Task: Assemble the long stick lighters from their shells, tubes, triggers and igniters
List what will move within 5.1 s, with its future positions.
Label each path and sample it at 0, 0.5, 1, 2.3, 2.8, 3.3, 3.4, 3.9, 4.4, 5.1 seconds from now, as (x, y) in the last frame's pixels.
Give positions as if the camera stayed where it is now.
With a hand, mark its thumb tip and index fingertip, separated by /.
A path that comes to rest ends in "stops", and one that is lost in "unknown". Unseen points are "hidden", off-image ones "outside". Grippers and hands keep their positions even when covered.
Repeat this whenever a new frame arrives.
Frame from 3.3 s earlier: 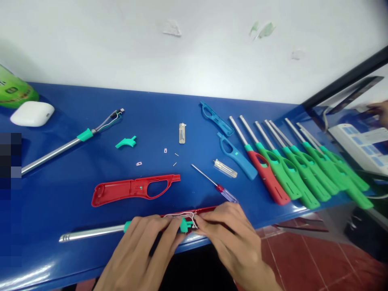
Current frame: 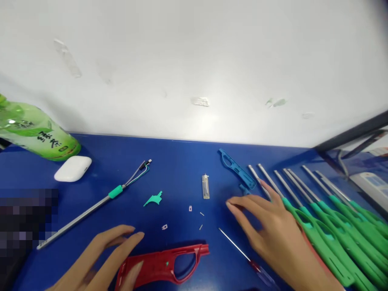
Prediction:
clear fuel cartridge: (206, 187) (202, 180) (220, 208) (211, 225) (212, 222) (206, 224) (205, 226) (202, 232) (204, 239) outside
small white valve clip: (164, 227) (164, 227) hidden (195, 219) (197, 219) (197, 224) (197, 225) (196, 232) (198, 240) outside
right hand: (234, 205)/(229, 206) (200, 183)/(208, 190) (214, 210)/(223, 211) (204, 225)/(203, 224) (206, 222)/(203, 220) (207, 223)/(199, 215) (209, 223)/(199, 217) (213, 225)/(199, 218) (214, 224)/(200, 220) outside

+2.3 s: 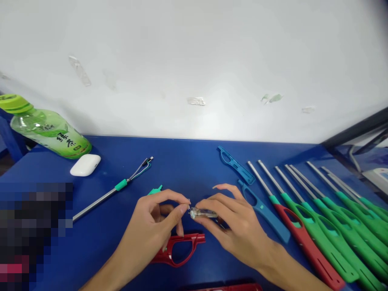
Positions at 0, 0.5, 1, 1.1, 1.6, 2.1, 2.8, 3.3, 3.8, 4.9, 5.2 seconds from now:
red lighter body with metal tube and green trigger: (212, 288) (212, 288) (212, 288) (212, 288) (212, 288) (212, 288) outside outside outside outside outside
clear fuel cartridge: (204, 213) (204, 211) (199, 213) (198, 216) (195, 220) (197, 227) outside outside outside outside outside
small white valve clip: (189, 209) (191, 209) (192, 213) (192, 215) (189, 219) (191, 227) outside hidden hidden hidden hidden
left hand: (193, 204)/(190, 207) (194, 205)/(192, 208) (192, 211)/(189, 220) (192, 214)/(189, 222) (193, 219)/(191, 230) (196, 228)/(192, 236) outside/(221, 289) outside outside (198, 289)/(221, 284) outside/(222, 290)
right hand: (197, 213)/(196, 213) (199, 211)/(197, 210) (201, 212)/(194, 205) (203, 213)/(194, 207) (206, 214)/(193, 207) (207, 214)/(194, 210) outside/(260, 283) outside/(224, 284) outside/(225, 285) outside/(236, 282) (253, 288)/outside

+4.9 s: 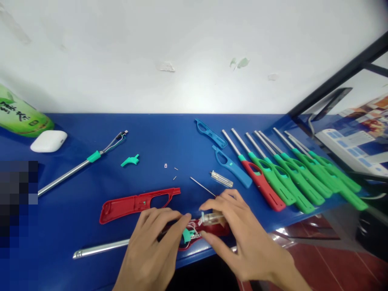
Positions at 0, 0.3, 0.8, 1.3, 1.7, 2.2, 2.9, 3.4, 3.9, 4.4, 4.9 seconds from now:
clear fuel cartridge: (212, 219) (209, 220) (208, 221) (207, 222) (204, 223) (204, 224) (203, 224) (205, 223) stops
left hand: (171, 224)/(189, 217) (174, 226)/(190, 222) (179, 227)/(192, 224) (177, 230)/(192, 227) (179, 228)/(193, 226) (180, 230)/(194, 229) (178, 233)/(192, 231) (176, 234)/(192, 226) (170, 251)/(183, 240) (171, 252)/(186, 234) (172, 250)/(186, 231)
right hand: (206, 227)/(200, 213) (215, 216)/(206, 223) (212, 217)/(204, 224) (209, 218)/(203, 225) (209, 220)/(202, 225) (207, 222)/(201, 224) (206, 225)/(199, 222) (205, 227)/(200, 224) (211, 225)/(203, 219) (217, 220)/(202, 219) (222, 220)/(200, 217)

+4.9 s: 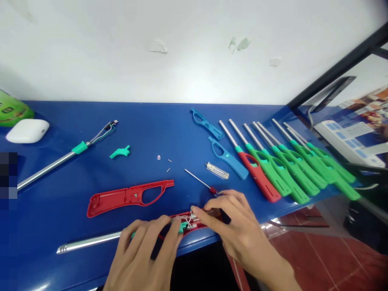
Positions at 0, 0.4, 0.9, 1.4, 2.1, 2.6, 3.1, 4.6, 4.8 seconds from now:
red lighter body with metal tube and green trigger: (182, 225) (179, 224) (174, 225) (168, 225) (168, 225) (168, 225) (166, 230) (165, 226) (166, 225)
red lighter shell cover: (130, 196) (130, 196) (130, 196) (127, 200) (149, 221) (203, 243) (185, 230) (183, 227) (182, 226)
left hand: (165, 242)/(179, 223) (154, 243)/(188, 224) unknown
right hand: (216, 212)/(192, 210) (216, 213)/(196, 215) (229, 186)/(221, 185) (169, 180)/(165, 179) unknown

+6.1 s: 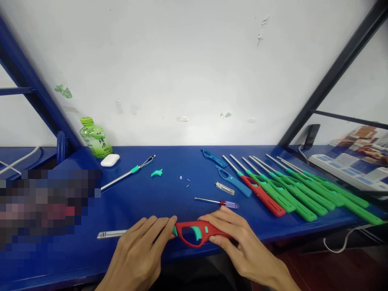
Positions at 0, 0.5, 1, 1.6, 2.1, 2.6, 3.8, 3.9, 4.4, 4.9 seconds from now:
red lighter body with metal tube and green trigger: (191, 234) (183, 224) (186, 227) (184, 226) (162, 216) (163, 216) (161, 212) (161, 213) (165, 221) (165, 221)
red lighter shell cover: (205, 230) (198, 221) (199, 223) (195, 223) (177, 211) (176, 213) (173, 209) (173, 210) (178, 221) (178, 221)
screwdriver with purple and red handle: (219, 202) (219, 202) (219, 202) (219, 202) (219, 202) (220, 201) (199, 167) (207, 172) (213, 208) (209, 210)
tiny silver screw: (189, 179) (189, 179) (189, 179) (189, 179) (189, 179) (189, 179) (191, 175) (192, 180) (197, 213) (195, 215)
left hand: (156, 227)/(178, 220) (156, 219)/(170, 211) (178, 234)/(186, 210) (178, 231)/(184, 217) (163, 224)/(167, 211) (163, 226)/(166, 208) (158, 220)/(166, 203) (162, 222)/(166, 204) (165, 228)/(171, 210) (166, 228)/(172, 210)
right hand: (211, 236)/(197, 219) (202, 227)/(198, 206) (203, 221)/(197, 216) (200, 230)/(192, 222) (229, 201)/(221, 198) (223, 201)/(223, 202) (193, 173)/(190, 176) (197, 177)/(191, 176) (197, 210)/(197, 214) (195, 212)/(198, 219)

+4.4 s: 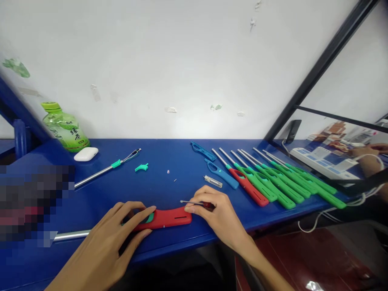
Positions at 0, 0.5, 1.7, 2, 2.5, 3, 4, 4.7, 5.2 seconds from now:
screwdriver with purple and red handle: (200, 204) (196, 206) (216, 196) (224, 199) (207, 195) (203, 194) (198, 194) (193, 186) (192, 196)
right hand: (184, 206)/(184, 210) (183, 208)/(185, 215) (220, 200)/(219, 203) (225, 194)/(227, 187) (210, 184)/(206, 176) (206, 186)/(201, 179) (202, 186)/(191, 176) (189, 185)/(181, 175) (195, 188)/(175, 181)

